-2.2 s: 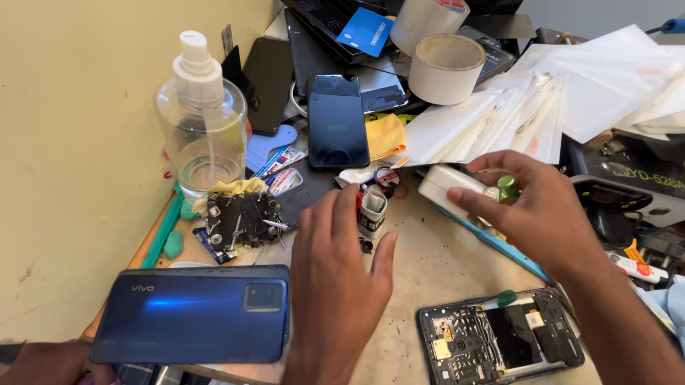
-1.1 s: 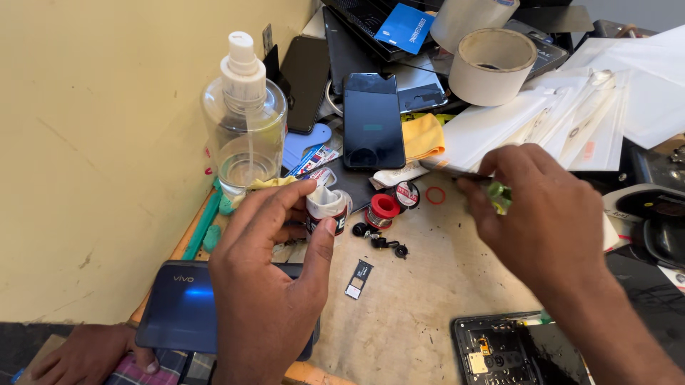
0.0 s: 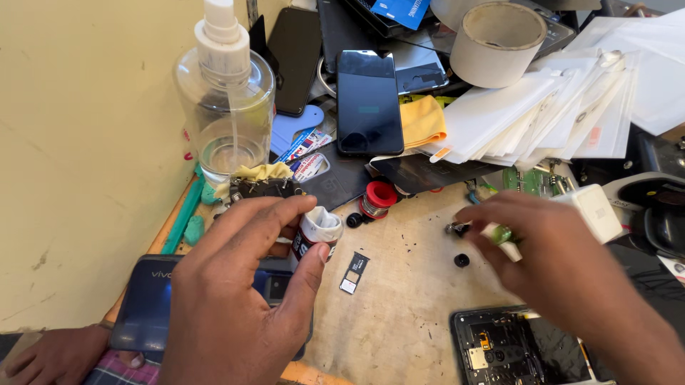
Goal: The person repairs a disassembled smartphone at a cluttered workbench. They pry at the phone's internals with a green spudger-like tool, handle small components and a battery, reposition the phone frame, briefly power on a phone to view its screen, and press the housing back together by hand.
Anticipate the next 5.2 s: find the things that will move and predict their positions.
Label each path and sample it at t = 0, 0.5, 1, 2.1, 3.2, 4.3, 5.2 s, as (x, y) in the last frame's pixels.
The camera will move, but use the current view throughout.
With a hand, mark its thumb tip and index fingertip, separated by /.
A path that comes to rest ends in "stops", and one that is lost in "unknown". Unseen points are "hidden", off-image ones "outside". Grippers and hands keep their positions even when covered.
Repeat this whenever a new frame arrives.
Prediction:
white charger adapter: (592, 213) (592, 213) (592, 213) (592, 213) (584, 182) (597, 193) (585, 187)
crumpled white glue tube: (318, 233) (331, 249) (353, 249) (346, 233) (347, 233) (355, 233) (355, 233)
green screwdriver: (502, 234) (448, 263) (498, 250) (613, 234) (572, 163) (607, 198) (610, 213)
blue toothbrush: (473, 198) (473, 198) (473, 198) (565, 202) (518, 254) stops
green circuit board: (532, 182) (532, 182) (532, 182) (532, 182) (517, 181) (531, 201) (531, 201)
left hand: (321, 251)/(309, 203) (327, 265)/(320, 217) (353, 260)/(351, 214) (349, 226)/(337, 196) (373, 225)/(368, 203) (225, 219)/(202, 190) (351, 359)/(360, 338)
right hand: (465, 242)/(452, 221) (454, 281)/(382, 223) (490, 264)/(473, 245) (568, 237)/(578, 236) (549, 224)/(532, 170) (579, 184)/(570, 155) (579, 187)/(570, 174)

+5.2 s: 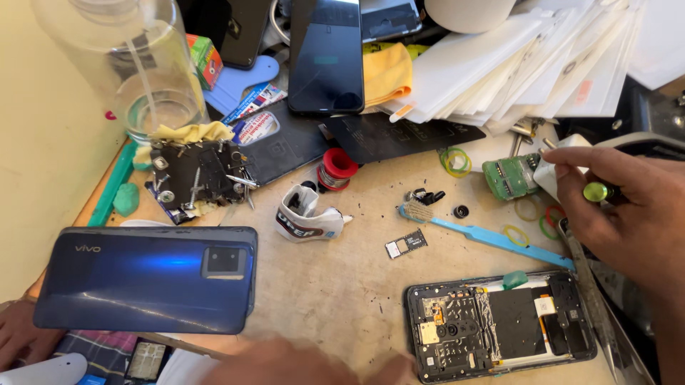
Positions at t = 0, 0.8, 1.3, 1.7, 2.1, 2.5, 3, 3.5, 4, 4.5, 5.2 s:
white charger adapter: (560, 166) (561, 169) (565, 169) (573, 168) (568, 163) (568, 172) (568, 191) (568, 191) (568, 191) (568, 191) (586, 159)
green screwdriver: (596, 192) (597, 197) (593, 198) (593, 199) (589, 206) (428, 227) (251, 148) (307, 166) (419, 133) (438, 55) hidden
black screen protector sheet: (398, 137) (398, 137) (398, 137) (398, 137) (398, 137) (398, 137) (398, 137) (398, 137) (363, 148) (386, 64) (341, 111)
black magnet block with screws: (199, 176) (199, 176) (199, 176) (199, 176) (199, 176) (199, 176) (198, 184) (156, 197) (176, 171) (170, 168) (179, 176)
disassembled smartphone: (500, 325) (495, 332) (494, 331) (489, 335) (495, 316) stops
left hand: (314, 350)/(324, 327) (357, 373)/(370, 349) (359, 380)/(375, 351) outside/(397, 361) (374, 384)/(393, 344) (169, 332)/(165, 272) (189, 227)/(115, 158) (217, 222)/(193, 176) (192, 185)/(180, 160) (185, 185)/(174, 152) (189, 195)/(175, 164)
right hand: (564, 163)/(555, 148) (562, 166)/(552, 154) (564, 169)/(555, 155) (567, 173)/(556, 163) (559, 190)/(551, 170) (403, 231)/(392, 201) (228, 188)/(250, 145) (187, 207)/(185, 181) (380, 172)/(374, 114) (416, 48)/(412, 32) (523, 225)/(520, 163)

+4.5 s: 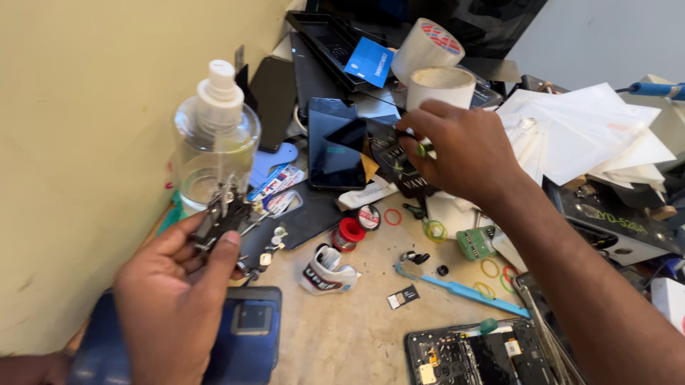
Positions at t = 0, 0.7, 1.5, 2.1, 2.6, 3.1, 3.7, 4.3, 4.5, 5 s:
white charger adapter: (510, 251) (522, 228) (532, 209) hidden hidden (513, 219) stops
crumpled white glue tube: (327, 274) (327, 274) (327, 274) (327, 274) (327, 274) (327, 274) (309, 305) (299, 299) (293, 296) (293, 296)
green screwdriver: (424, 150) hidden hidden hidden hidden (461, 285) (473, 308) (488, 334) (504, 351) (521, 334)
black screen protector sheet: (387, 153) (356, 187) stops
blue toothbrush: (462, 290) (462, 290) (462, 290) (462, 290) (462, 290) (430, 269) (464, 281) stops
black magnet block with screws: (227, 222) (213, 229) (216, 231) (223, 233) (242, 235) (247, 228) (250, 221) (372, 275) (407, 289) (405, 291)
green circuit board: (476, 242) (474, 246) (472, 220) (442, 214) (439, 210) (450, 209) stops
left hand: (234, 237)/(223, 210) (219, 246)/(207, 219) (221, 248)/(204, 223) (227, 248)/(215, 221) (240, 250)/(229, 221) (248, 245)/(237, 215) (251, 239)/(241, 211) (363, 289)/(356, 244) (395, 306)/(390, 261) (392, 307)/(390, 269)
right hand: (409, 144)/(406, 134) (489, 274)/(482, 227) (487, 252)/(483, 216) (477, 247)/(465, 208) (472, 235)/(471, 200) (453, 291)/(423, 263) (347, 336)/(347, 293) (447, 334)/(457, 310) (461, 330)/(473, 307) (479, 325)/(479, 295)

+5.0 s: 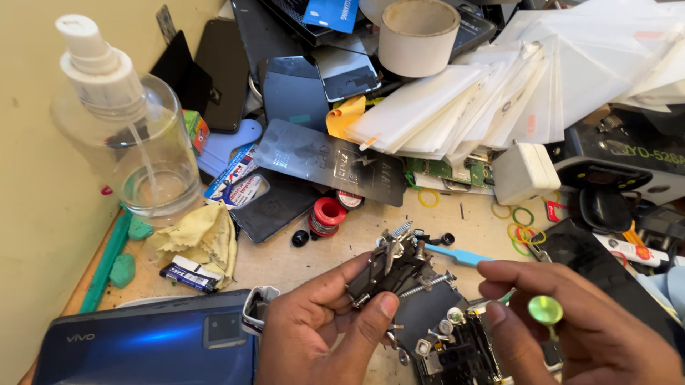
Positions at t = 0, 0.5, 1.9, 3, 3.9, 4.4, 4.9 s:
green screwdriver: (545, 311) (548, 327) (465, 261) (453, 310) (409, 296) (376, 294) (390, 303)
black magnet block with screws: (401, 280) (406, 289) (381, 312) (309, 254) (276, 278) (283, 268) (278, 286)
left hand: (388, 299)/(385, 253) (389, 309)/(383, 259) (353, 347)/(349, 261) (269, 250)/(293, 202) (230, 234)/(286, 207) (221, 229)/(297, 217) (202, 229)/(311, 208)
right hand: (495, 304)/(492, 270) (493, 327)/(486, 306) (428, 300)/(422, 273) (372, 274)/(378, 241) (338, 261)/(342, 235) (320, 278)/(313, 245) (324, 283)/(319, 260)

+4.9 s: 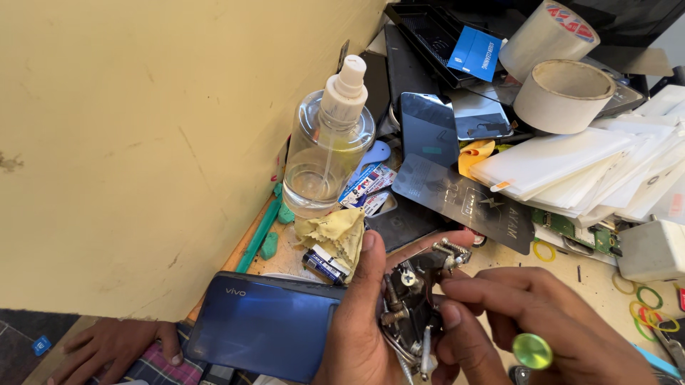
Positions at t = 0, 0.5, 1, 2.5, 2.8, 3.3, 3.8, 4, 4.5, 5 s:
green screwdriver: (532, 351) (553, 375) hidden (527, 384) (622, 339) (668, 307) (575, 362) outside outside outside
black magnet block with screws: (420, 302) (420, 303) (424, 297) (435, 309) (409, 305) (411, 305) (446, 316) (459, 311) (474, 322) (476, 324)
left hand: (361, 233)/(460, 238) (363, 236)/(460, 233) (368, 249)/(468, 235) (383, 249)/(471, 244) (361, 242)/(471, 240) (359, 235)/(473, 240) (390, 246)/(502, 246) (397, 254)/(509, 254) (378, 274)/(524, 259) (382, 261)/(529, 264)
right hand: (455, 311)/(455, 288) (424, 313)/(419, 272) (413, 377)/(423, 323) (473, 329)/(483, 313) (586, 345)/(577, 330) (661, 324)/(646, 305) outside/(483, 368) outside/(464, 344) (477, 376)/(468, 348) (472, 378)/(478, 356)

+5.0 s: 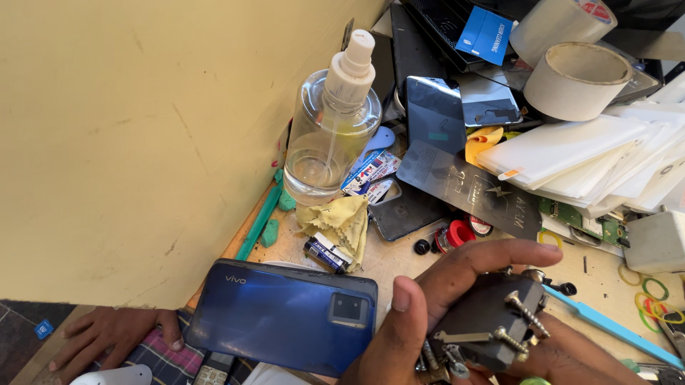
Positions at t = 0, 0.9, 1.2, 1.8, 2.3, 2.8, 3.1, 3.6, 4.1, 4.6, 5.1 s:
green screwdriver: (535, 382) (551, 374) (540, 368) (531, 365) (505, 356) (605, 349) (643, 363) (628, 381) outside hidden hidden
black magnet block with screws: (487, 321) (495, 303) (500, 310) (505, 302) (495, 298) (485, 319) (504, 319) (513, 312) (495, 302) (488, 296) (484, 296)
left hand: (391, 257)/(541, 259) (402, 264)/(520, 238) (415, 270)/(525, 251) (427, 258)/(525, 251) (417, 258)/(503, 243) (415, 255)/(505, 235) (429, 270)/(520, 243) (428, 283)/(516, 245) (414, 279)/(484, 236) (433, 296)/(446, 229) (421, 298)/(422, 231)
right hand: (475, 369)/(481, 347) (475, 365)/(488, 344) (483, 376)/(494, 351) (472, 378)/(494, 354) (480, 364)/(481, 339) (530, 341)/(543, 342) (533, 352)/(564, 339) (528, 359)/(545, 341) (546, 357)/(554, 339) outside outside

